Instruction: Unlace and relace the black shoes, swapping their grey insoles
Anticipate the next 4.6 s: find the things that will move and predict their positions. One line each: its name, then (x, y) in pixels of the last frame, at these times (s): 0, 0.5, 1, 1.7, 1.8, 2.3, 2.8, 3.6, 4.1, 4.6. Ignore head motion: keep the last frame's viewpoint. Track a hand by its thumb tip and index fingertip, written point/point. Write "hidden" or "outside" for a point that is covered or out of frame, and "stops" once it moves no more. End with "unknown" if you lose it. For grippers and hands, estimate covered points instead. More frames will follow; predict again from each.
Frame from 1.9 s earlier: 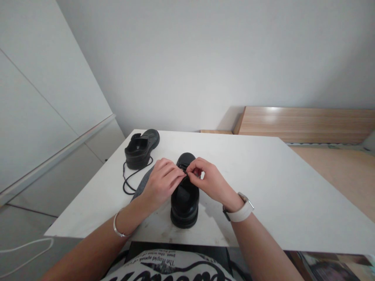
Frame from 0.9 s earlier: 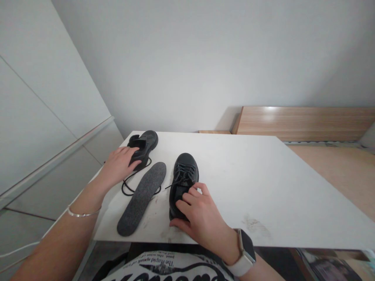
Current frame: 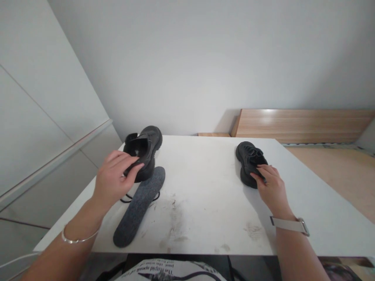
black unlaced shoe: (143, 152) (187, 191) (193, 191) (193, 191) (193, 191) (193, 191) (196, 182) (210, 196) (206, 195) (203, 195)
grey insole: (140, 205) (140, 205) (140, 205) (137, 206) (134, 206) (181, 185) (171, 199) (233, 177) (227, 195) hidden
left hand: (141, 164)/(141, 162) (189, 212)/(197, 207) (172, 191)/(173, 178) (146, 176)/(144, 173) (143, 174)/(140, 171) (162, 175)/(167, 178) (190, 177)/(196, 171) (196, 168)/(199, 161) (193, 181)/(202, 170) (193, 182)/(203, 171)
right hand: (253, 173)/(252, 174) (255, 174)/(253, 172) (255, 174)/(254, 168) (253, 173)/(263, 160) (252, 174)/(266, 160) (187, 211)/(187, 207) (194, 226)/(191, 222) (238, 197)/(243, 190) (244, 201)/(251, 210) (206, 184)/(204, 190)

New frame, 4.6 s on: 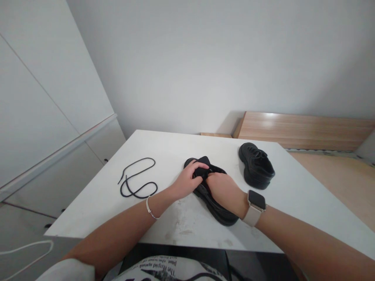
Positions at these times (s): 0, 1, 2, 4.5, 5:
black unlaced shoe: (210, 192) (213, 194) (214, 195) (195, 192) (194, 191)
left hand: (199, 179)/(209, 170) (198, 179)/(210, 170) (199, 179)/(210, 170) (197, 185)/(204, 179) (144, 179)/(140, 168)

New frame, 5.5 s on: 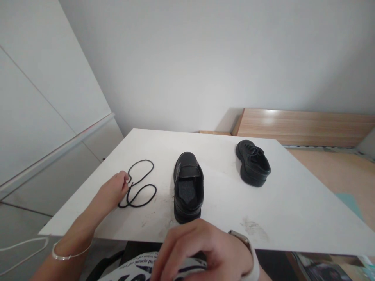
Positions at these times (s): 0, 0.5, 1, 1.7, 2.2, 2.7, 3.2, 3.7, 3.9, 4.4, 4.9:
black shoelace: (137, 186) (138, 198) hidden (161, 149) (171, 143) (165, 162) (164, 163) (167, 164) (168, 164) (171, 164) (173, 166)
left hand: (128, 182)/(129, 181) (150, 213)/(154, 222) (51, 157)/(41, 158) (29, 132)/(24, 138) (66, 127)/(61, 133) (146, 138)/(145, 132) (176, 164)/(178, 165) (178, 166)/(179, 167) (178, 165)/(179, 166) (177, 166)/(179, 166) (178, 166)/(183, 164)

